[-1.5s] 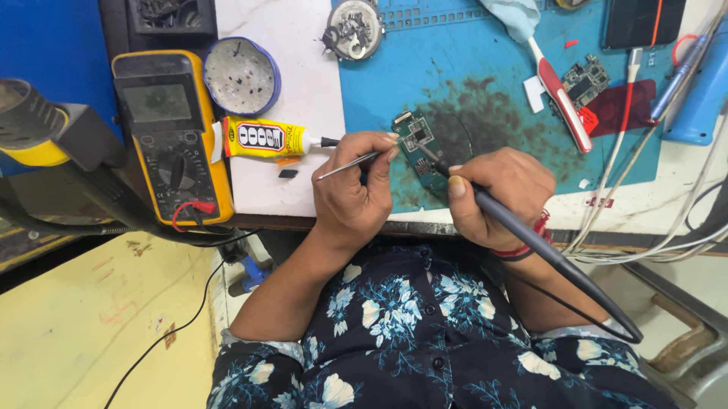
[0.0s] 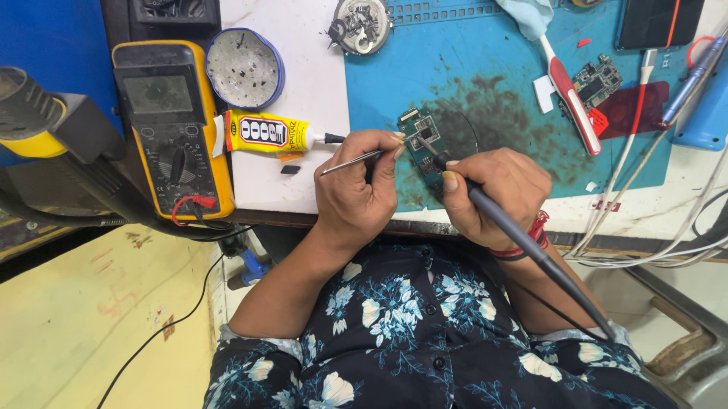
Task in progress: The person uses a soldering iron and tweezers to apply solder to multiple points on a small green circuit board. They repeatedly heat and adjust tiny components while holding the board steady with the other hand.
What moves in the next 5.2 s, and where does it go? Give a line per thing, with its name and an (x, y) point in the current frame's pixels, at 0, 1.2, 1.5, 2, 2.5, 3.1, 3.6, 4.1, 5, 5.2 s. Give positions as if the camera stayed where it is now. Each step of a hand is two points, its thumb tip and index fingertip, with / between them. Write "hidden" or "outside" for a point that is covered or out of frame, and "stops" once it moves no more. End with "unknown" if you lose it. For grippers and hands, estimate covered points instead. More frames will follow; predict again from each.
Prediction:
soldering iron: (491, 209) (485, 174) (487, 197) (490, 213) stops
right hand: (444, 168)/(458, 169) (447, 156)/(482, 114) (445, 173)/(465, 153) (453, 175)/(466, 176) stops

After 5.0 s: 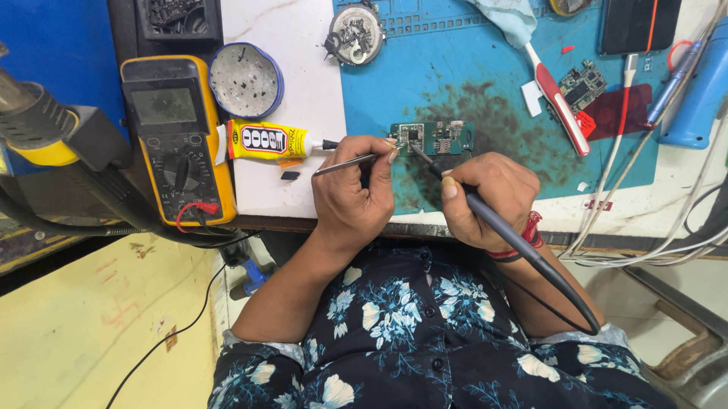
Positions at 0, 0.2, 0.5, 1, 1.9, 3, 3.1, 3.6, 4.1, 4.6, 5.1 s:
soldering iron: (483, 211) (483, 211) (486, 209) (450, 179) (493, 165) (507, 194) stops
metal tweezers: (354, 161) (353, 161) (354, 161) (354, 156) (353, 160) (371, 171) (371, 171) (368, 168) (368, 157) stops
small green circuit board: (431, 139) (431, 138) (431, 138) (426, 132) (418, 115) stops
left hand: (390, 151)/(383, 146) (390, 151)/(383, 146) (389, 150)/(381, 144) (387, 147)/(380, 142) (392, 147)/(382, 139) (405, 156)/(398, 149) (404, 156)/(397, 149) (403, 154)/(395, 146) (404, 148)/(399, 139) stops
right hand: (446, 175)/(457, 177) (446, 175)/(457, 177) (450, 175)/(459, 171) (431, 157)/(428, 135) (465, 146)/(487, 118) (467, 160)/(470, 161) stops

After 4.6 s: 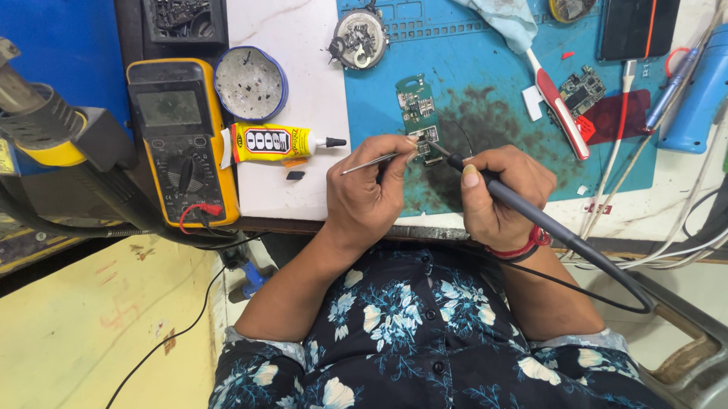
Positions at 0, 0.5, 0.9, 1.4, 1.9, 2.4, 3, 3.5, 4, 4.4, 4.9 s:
soldering iron: (508, 197) (509, 198) (508, 199) (507, 199) (506, 199) (505, 200) (507, 203) (505, 202) (505, 201) (507, 200) (493, 187)
metal tweezers: (375, 161) (372, 159) (373, 159) (371, 159) (371, 159) (371, 160) (370, 160) (370, 160) (369, 159) (370, 160) (358, 157)
left hand: (409, 151)/(404, 142) (407, 148)/(402, 141) (407, 148)/(402, 141) (407, 150)/(402, 140) (407, 149)/(401, 142) (407, 150)/(402, 143) (406, 150)/(401, 143) (406, 150)/(401, 143) (407, 150)/(401, 143) (406, 150)/(401, 143) (396, 146)/(388, 138)
right hand: (469, 165)/(474, 166) (468, 164)/(473, 166) (467, 164)/(472, 167) (469, 166)/(474, 168) (469, 165)/(475, 168) (466, 166)/(472, 169) (469, 168)/(476, 171) (467, 167)/(475, 170) (466, 165)/(474, 170) (468, 165)/(474, 168) (466, 154)/(469, 136)

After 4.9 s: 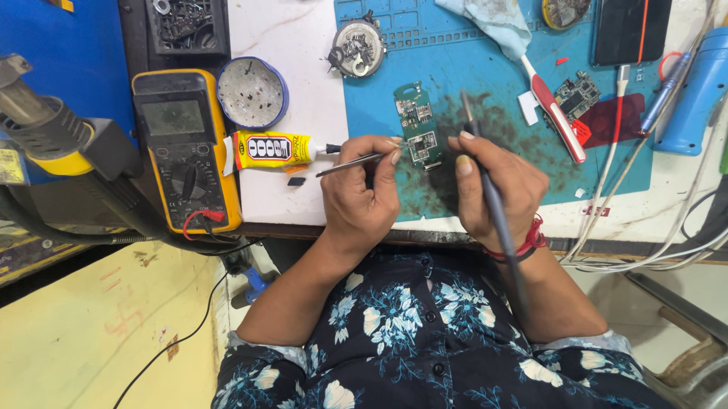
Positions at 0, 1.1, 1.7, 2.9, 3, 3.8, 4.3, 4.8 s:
soldering iron: (490, 191) (437, 178) (443, 170) (515, 204) (509, 205) stops
metal tweezers: (357, 162) (324, 158) (338, 157) (361, 159) stops
small green circuit board: (416, 125) (412, 134) (416, 158) (433, 150) stops
left hand: (394, 152)/(386, 144) (359, 151)/(341, 139) (373, 154)/(358, 141) (397, 151)/(391, 145) stops
right hand: (463, 159)/(466, 140) (434, 173)/(415, 134) (427, 159)/(441, 125) (472, 171)/(479, 168) (468, 173)/(475, 171) (461, 168)/(469, 169) stops

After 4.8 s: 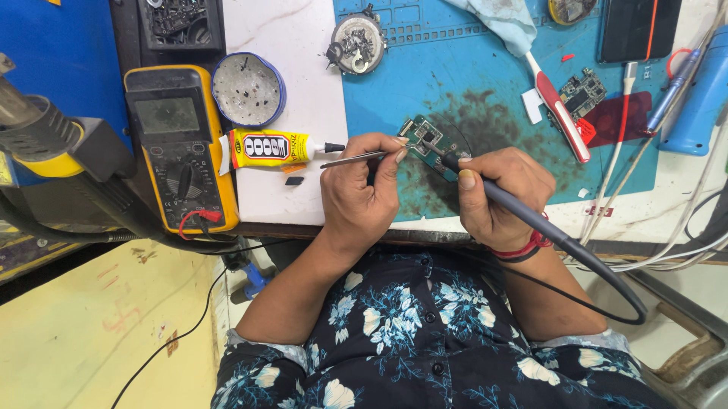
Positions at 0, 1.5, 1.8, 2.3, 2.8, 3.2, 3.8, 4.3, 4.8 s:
soldering iron: (506, 201) (504, 201) (497, 198) (496, 171) (496, 148) (491, 150) (508, 169) (516, 181) (514, 185)
metal tweezers: (362, 157) (360, 156) (355, 152) (344, 125) (341, 102) (341, 109) (356, 123) (358, 139) (360, 143)
small green circuit board: (435, 148) (433, 147) (429, 145) (420, 129) (418, 118) (416, 119) (429, 137) (433, 143) (434, 144)
left hand: (398, 149)/(392, 143) (397, 148)/(391, 143) (393, 145)/(386, 140) (383, 123)/(379, 119) (379, 107)/(372, 101) (380, 111)/(373, 107) (393, 126)/(385, 123) (396, 139)/(389, 134) (398, 142)/(391, 137)
right hand: (463, 165)/(470, 168) (461, 163)/(467, 166) (458, 161)/(463, 164) (449, 137)/(456, 143) (445, 122)/(455, 125) (445, 124)/(453, 130) (463, 136)/(469, 144) (468, 146)/(474, 154) (468, 147)/(473, 155)

